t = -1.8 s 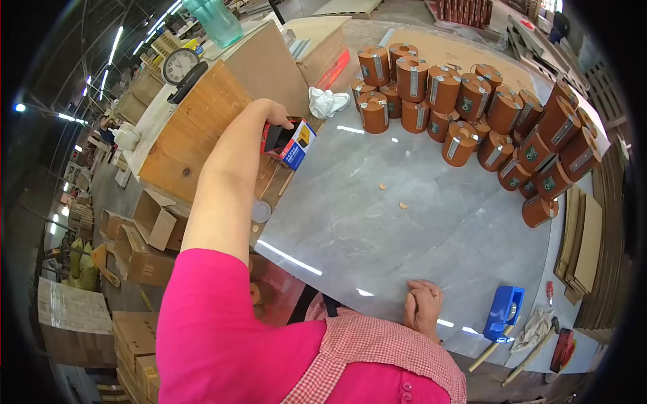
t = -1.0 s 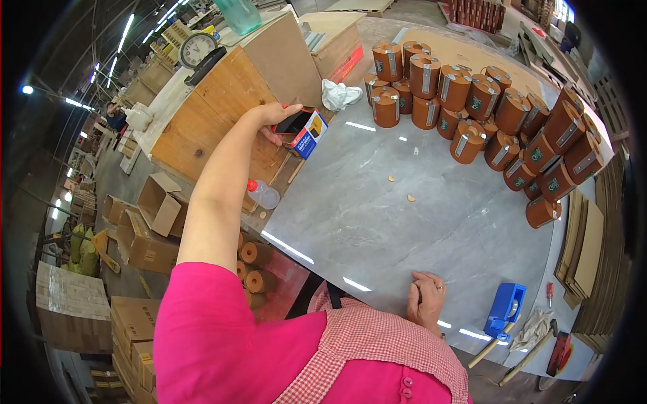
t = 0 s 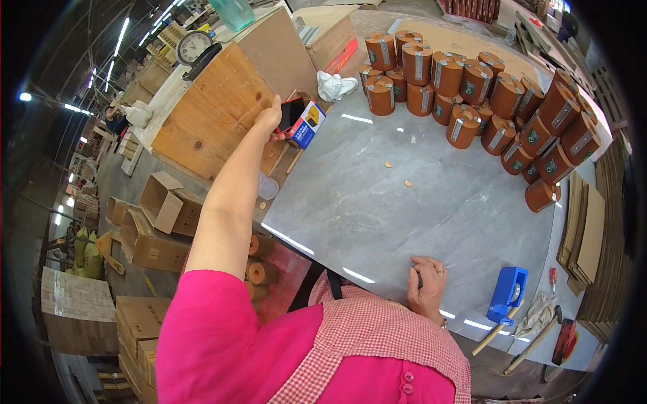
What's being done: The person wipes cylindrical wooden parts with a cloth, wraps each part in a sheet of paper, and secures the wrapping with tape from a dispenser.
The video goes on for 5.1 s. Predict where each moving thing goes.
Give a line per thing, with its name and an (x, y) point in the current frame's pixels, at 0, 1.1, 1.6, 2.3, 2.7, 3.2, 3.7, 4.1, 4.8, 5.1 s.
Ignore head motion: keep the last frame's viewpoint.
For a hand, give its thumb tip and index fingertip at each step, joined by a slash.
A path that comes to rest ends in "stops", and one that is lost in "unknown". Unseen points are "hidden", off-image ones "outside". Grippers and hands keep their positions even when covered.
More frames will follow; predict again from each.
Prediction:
blue tape dispenser: (508, 294) (508, 294) (512, 288) (527, 278) stops
off-white wiping cloth: (537, 314) (537, 314) (537, 314) (537, 314) (537, 314) (537, 314) (537, 314) (537, 314) (540, 300) (537, 285)
left hand: (276, 97)/(280, 121) (366, 239)/(363, 250) (400, 273)/(396, 274) (394, 182)/(388, 163) (392, 198)/(396, 196) (328, 275)/(331, 270) (306, 234)/(309, 228) (302, 245)/(307, 243) (366, 258)/(375, 259) (505, 266)/(519, 291)
right hand: (412, 271)/(415, 270) (473, 306)/(480, 304) (499, 297)/(518, 296) (532, 274)/(545, 279) (522, 291)/(534, 287) (479, 276)/(490, 267) (460, 279)/(470, 268) (503, 333)/(516, 327) (538, 296)/(537, 301) (531, 275)/(537, 276)

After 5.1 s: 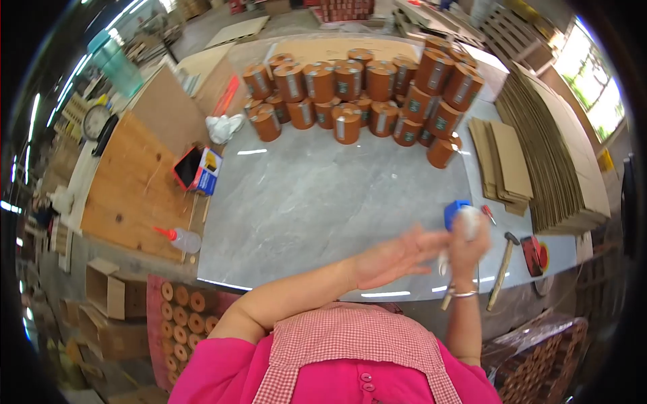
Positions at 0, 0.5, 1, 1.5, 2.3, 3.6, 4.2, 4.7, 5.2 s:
off-white wiping cloth: (467, 224) (433, 227) (396, 230) (358, 232) (360, 272) (376, 302) (381, 269) (416, 240) (384, 227)
brown wooden cylinder with metal brackets: (265, 122) (264, 122) (273, 154) (355, 249) (361, 246) (358, 248) (354, 252) (345, 241) (347, 229)
left hand: (415, 221)/(447, 236) (272, 127)/(240, 121) (288, 166)/(266, 146) (363, 267)/(356, 229) (366, 265)/(355, 226) (364, 267)/(353, 226) (360, 267)/(348, 228) (336, 233)/(343, 226) (318, 214)/(348, 214)
right hand: (456, 219)/(463, 217) (478, 243)/(485, 239) (495, 242)/(498, 244) (361, 236)/(356, 226) (365, 275)/(356, 267) (383, 303)/(373, 295) (381, 273)/(377, 260) (420, 234)/(422, 222) (386, 223)/(387, 207)

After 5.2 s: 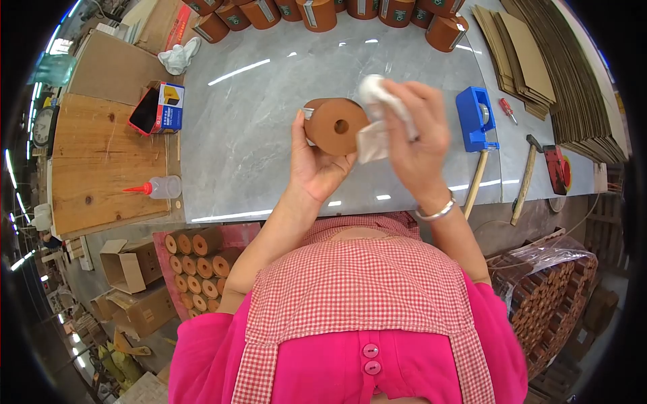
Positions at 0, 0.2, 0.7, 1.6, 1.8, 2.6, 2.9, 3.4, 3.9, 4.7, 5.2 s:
off-white wiping cloth: (380, 116) (334, 153) (325, 162) (478, 135) (478, 135) (478, 135) (478, 135) (478, 135) (478, 135) (478, 135) (474, 131)
brown wooden cylinder with metal brackets: (336, 126) (335, 122) (324, 114) (290, 126) (294, 124) (299, 121) (297, 120) (319, 123) (295, 130) (323, 152) (334, 157)
light wooden dowel: (475, 184) (475, 184) (475, 184) (475, 184) (479, 175) (343, 170) (351, 166) (352, 169) (402, 168) (515, 154) (510, 141)
left hand: (294, 113)/(333, 108) (296, 110)/(334, 106) (277, 101)/(331, 91) (253, 120)/(307, 106) (256, 117)/(310, 104) (262, 112)/(304, 102) (263, 108)/(294, 100) (293, 108)/(319, 101) (323, 156)/(279, 105) (348, 174)/(310, 116) (354, 180)/(314, 118)
right hand: (383, 110)/(380, 87) (341, 158)/(325, 141) (339, 160)/(321, 143) (465, 186)/(481, 177) (473, 189)/(483, 181) (379, 186)/(377, 166) (361, 170)/(366, 154) (364, 174)/(373, 166) (423, 196)/(423, 184) (511, 176)/(518, 171) (493, 140)/(502, 131)

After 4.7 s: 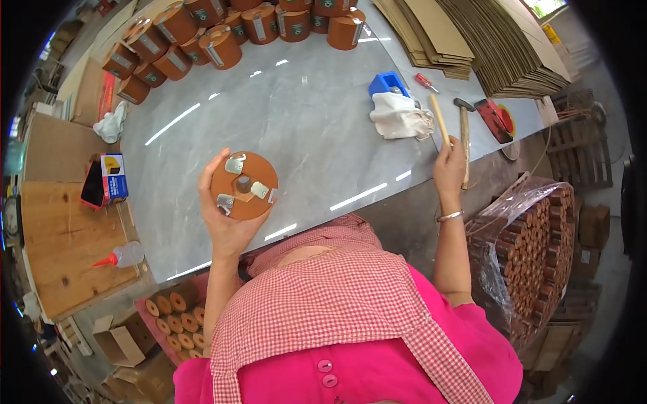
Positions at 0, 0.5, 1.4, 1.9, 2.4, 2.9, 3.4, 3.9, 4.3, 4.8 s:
off-white wiping cloth: (400, 117) (393, 116) (432, 124) stops
brown wooden cylinder with metal brackets: (244, 185) (253, 186) (218, 188) (222, 185) (247, 180) (237, 174) (219, 174) (206, 187) (208, 188) (226, 192)
light wooden dowel: (441, 122) (430, 131) stops
brown paper wrapping sheet: hidden hidden hidden hidden hidden (433, 21) (436, 20) (383, 25) (259, 173) (194, 186)
left hand: (274, 197)/(222, 156) (281, 202)/(223, 158) (172, 197)/(226, 154) (185, 186)/(232, 156) (227, 180)/(244, 160) (269, 194)/(213, 150) (254, 196)/(203, 154) (162, 201)/(205, 159) (174, 198)/(204, 166) (243, 209)/(208, 169)
right hand: (446, 144)/(453, 137) (414, 117)/(421, 105) (453, 118)/(463, 108) (438, 125)/(446, 113) (448, 120)/(455, 110) (432, 45)/(459, 40) (466, 39)/(472, 38) (416, 116)/(413, 100) (313, 213)/(301, 187) (260, 207)/(250, 151)

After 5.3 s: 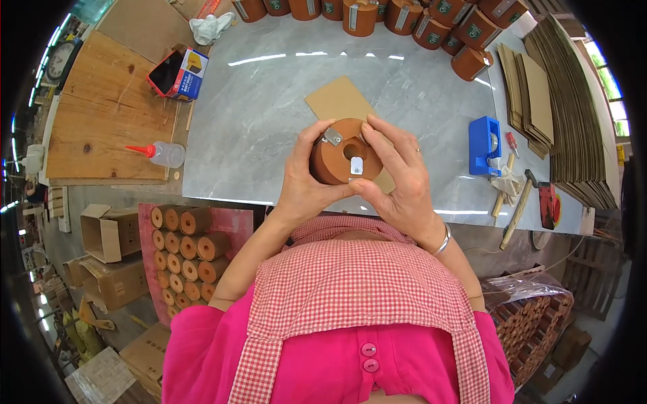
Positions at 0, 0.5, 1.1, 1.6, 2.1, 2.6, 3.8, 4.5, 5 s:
brown wooden cylinder with metal brackets: (348, 154) (356, 161) (353, 171) (314, 147) (299, 133) (325, 123) (379, 157) (385, 157) (388, 158)
brown paper wrapping sheet: (349, 113) (349, 113) (349, 113) (362, 137) (369, 141) (382, 150) (374, 126) stops
left hand: (362, 188)/(329, 122) (365, 193)/(341, 128) (365, 190)/(345, 139) (271, 127)/(326, 127) (263, 120)/(309, 121) (300, 103)/(335, 110) (378, 182)/(379, 133) (387, 180)/(386, 134) (386, 152)/(390, 135)
right hand: (350, 184)/(367, 129) (357, 185)/(375, 119) (359, 181)/(362, 137) (381, 208)/(393, 171) (389, 218)/(387, 178) (378, 219)/(383, 190) (396, 209)/(390, 192) (395, 207)/(392, 193) (401, 180)/(410, 176)

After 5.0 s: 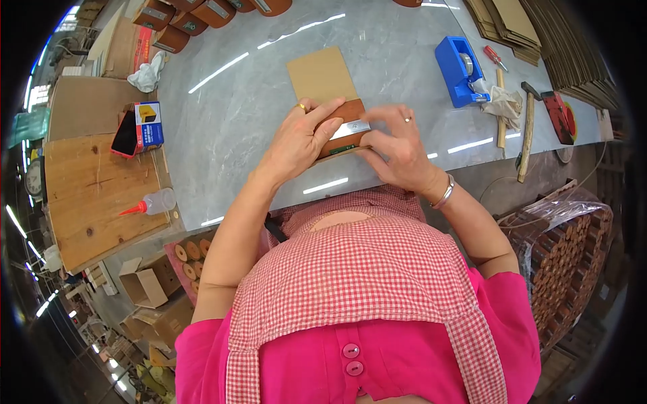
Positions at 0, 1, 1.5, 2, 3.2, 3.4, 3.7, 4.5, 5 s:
brown wooden cylinder with metal brackets: (342, 128) (329, 119) (321, 112) (310, 87) (309, 112) (310, 113) (309, 112) (344, 154) (353, 133)
brown paper wrapping sheet: (328, 96) (322, 89) (317, 86) (329, 93) (316, 140) (314, 141) (311, 138) (348, 157) (349, 131)
left hand: (338, 123)/(339, 102) (333, 130)/(329, 99) (289, 90)/(309, 86) (293, 125)/(306, 116) (331, 132)/(288, 96) (331, 131)/(291, 95) (333, 133)/(297, 96) (336, 161)/(346, 127) (332, 155)/(317, 115)
right hand: (365, 147)/(370, 140) (345, 141)/(341, 117) (310, 130)/(312, 103) (279, 72)/(303, 68) (321, 81)/(333, 105) (322, 83)/(334, 105) (314, 88)/(323, 96) (342, 145)/(347, 111) (362, 155)/(382, 97)

